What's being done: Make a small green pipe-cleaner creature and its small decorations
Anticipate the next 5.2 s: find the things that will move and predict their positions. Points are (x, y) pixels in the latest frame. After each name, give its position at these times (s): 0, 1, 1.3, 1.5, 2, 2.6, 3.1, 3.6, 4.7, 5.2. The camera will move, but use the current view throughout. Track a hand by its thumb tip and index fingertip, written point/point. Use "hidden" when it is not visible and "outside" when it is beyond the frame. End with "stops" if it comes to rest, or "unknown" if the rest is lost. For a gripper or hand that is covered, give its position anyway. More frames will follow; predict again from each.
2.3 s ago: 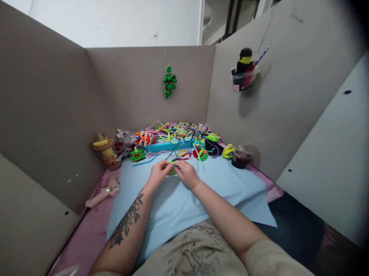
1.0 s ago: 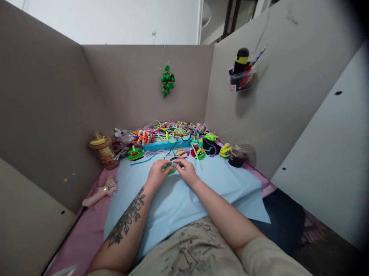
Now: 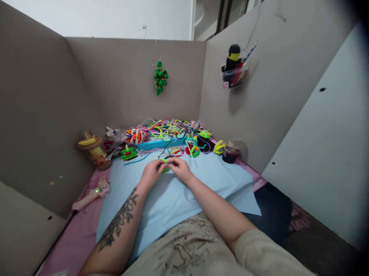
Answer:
green woven pipe-cleaner body: (165, 167) (165, 167) (165, 167) (165, 167) (165, 167) (165, 167) (165, 167) (165, 167) (161, 158) (157, 152)
blue coiled pipe cleaner: (167, 163) (167, 165) (166, 161) (166, 162) (166, 163) (166, 163) (166, 159) (166, 161) (168, 157) (162, 152)
left hand: (165, 166)/(167, 165) (166, 166)/(167, 167) (163, 164)/(165, 163) (164, 165)/(165, 163) (165, 165)/(166, 164) (165, 164)/(164, 161) (161, 162)/(161, 160) (164, 164)/(163, 163) (160, 161)/(154, 157) (153, 154)/(151, 154)
right hand: (169, 164)/(167, 163) (167, 166)/(167, 167) (169, 163)/(166, 160) (169, 163)/(167, 162) (167, 166)/(166, 163) (167, 166)/(165, 162) (172, 161)/(172, 158) (170, 164)/(169, 163) (171, 159)/(169, 157) (164, 153)/(163, 155)

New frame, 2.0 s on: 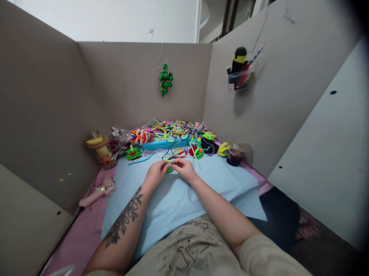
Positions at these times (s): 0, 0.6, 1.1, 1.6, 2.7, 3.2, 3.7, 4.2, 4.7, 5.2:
green woven pipe-cleaner body: (168, 168) (168, 168) (168, 168) (168, 168) (165, 160) (161, 154) (159, 153) (164, 156) (163, 153) (153, 152)
blue coiled pipe cleaner: (170, 164) (170, 164) (170, 160) (170, 162) (172, 158) (166, 153) (165, 148) (170, 152) (170, 154) (167, 155)
left hand: (169, 166)/(170, 165) (169, 164)/(168, 161) (165, 162)/(165, 160) (168, 165)/(167, 164) (164, 161)/(158, 157) (157, 155)/(155, 154) (155, 156)/(150, 156) (160, 159)/(159, 157) (161, 156)/(158, 153) (154, 156)/(149, 154)
right hand: (171, 166)/(170, 164) (171, 166)/(169, 163) (176, 161)/(176, 159) (173, 165)/(173, 163) (175, 160)/(173, 158) (168, 154)/(167, 155) (166, 150)/(164, 150) (173, 150)/(169, 154) (172, 155)/(169, 155) (168, 156)/(167, 156)

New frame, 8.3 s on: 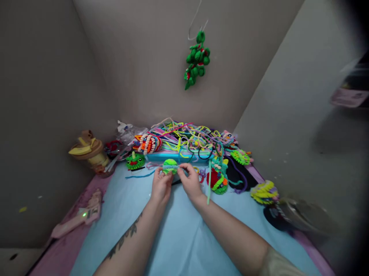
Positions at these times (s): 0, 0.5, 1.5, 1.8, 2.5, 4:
green woven pipe-cleaner body: (170, 166) (167, 168) (167, 171) (169, 173) (166, 173) (168, 177)
blue coiled pipe cleaner: (172, 168) (170, 170) (170, 173) (170, 174) (170, 174) (173, 179)
left hand: (173, 172)/(164, 168) (172, 173)/(164, 167) (173, 177)/(162, 166) (174, 178)/(169, 168) (170, 178)/(162, 167) (171, 187)/(172, 174)
right hand: (179, 169)/(178, 168) (175, 172)/(175, 171) (175, 174)/(173, 173) (174, 175)/(175, 174) (172, 181)/(170, 171) (175, 175)/(176, 178)

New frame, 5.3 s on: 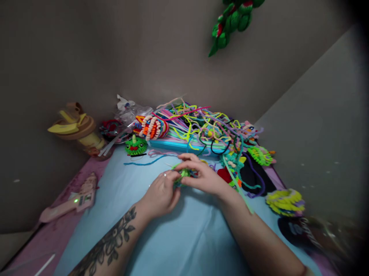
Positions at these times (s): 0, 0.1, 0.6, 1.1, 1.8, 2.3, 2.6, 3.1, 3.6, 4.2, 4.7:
green woven pipe-cleaner body: (183, 175) (184, 175) (182, 177) (180, 173) (173, 166) (174, 167) (174, 166) (175, 166) (175, 167) (174, 169) (174, 182)
left hand: (177, 187)/(182, 179) (177, 189)/(184, 182) (178, 188)/(180, 178) (175, 186)/(181, 180) (170, 180)/(178, 180) (173, 179)/(176, 176) (171, 178)/(177, 176) (171, 176)/(176, 175) (172, 176)/(177, 176) (173, 177)/(175, 175) (178, 186)/(177, 180)
right hand: (181, 180)/(176, 170) (182, 184)/(178, 177) (186, 182)/(185, 183) (186, 179)/(183, 181) (185, 174)/(179, 173) (184, 172)/(180, 172) (184, 173)/(180, 174) (182, 174)/(179, 175) (183, 177)/(178, 177) (180, 175)/(175, 174) (178, 182)/(176, 181)

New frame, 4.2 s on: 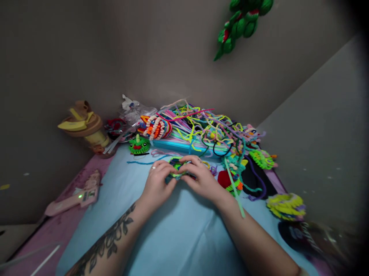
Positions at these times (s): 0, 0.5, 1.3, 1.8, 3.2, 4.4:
green woven pipe-cleaner body: (177, 169) (177, 181) (176, 166) (173, 163) (170, 165) (171, 168)
blue coiled pipe cleaner: hidden (173, 194) (189, 184) (180, 173) (172, 168) (172, 169)
left hand: (176, 176)/(178, 174) (181, 186)/(180, 179) (170, 165)/(175, 160) (174, 168)/(173, 163) (175, 169)/(173, 165) (169, 168)/(162, 160)
right hand: (183, 174)/(178, 173) (182, 181)/(180, 180) (184, 173)/(182, 161) (178, 176)/(176, 169) (182, 172)/(176, 170) (185, 169)/(181, 165)

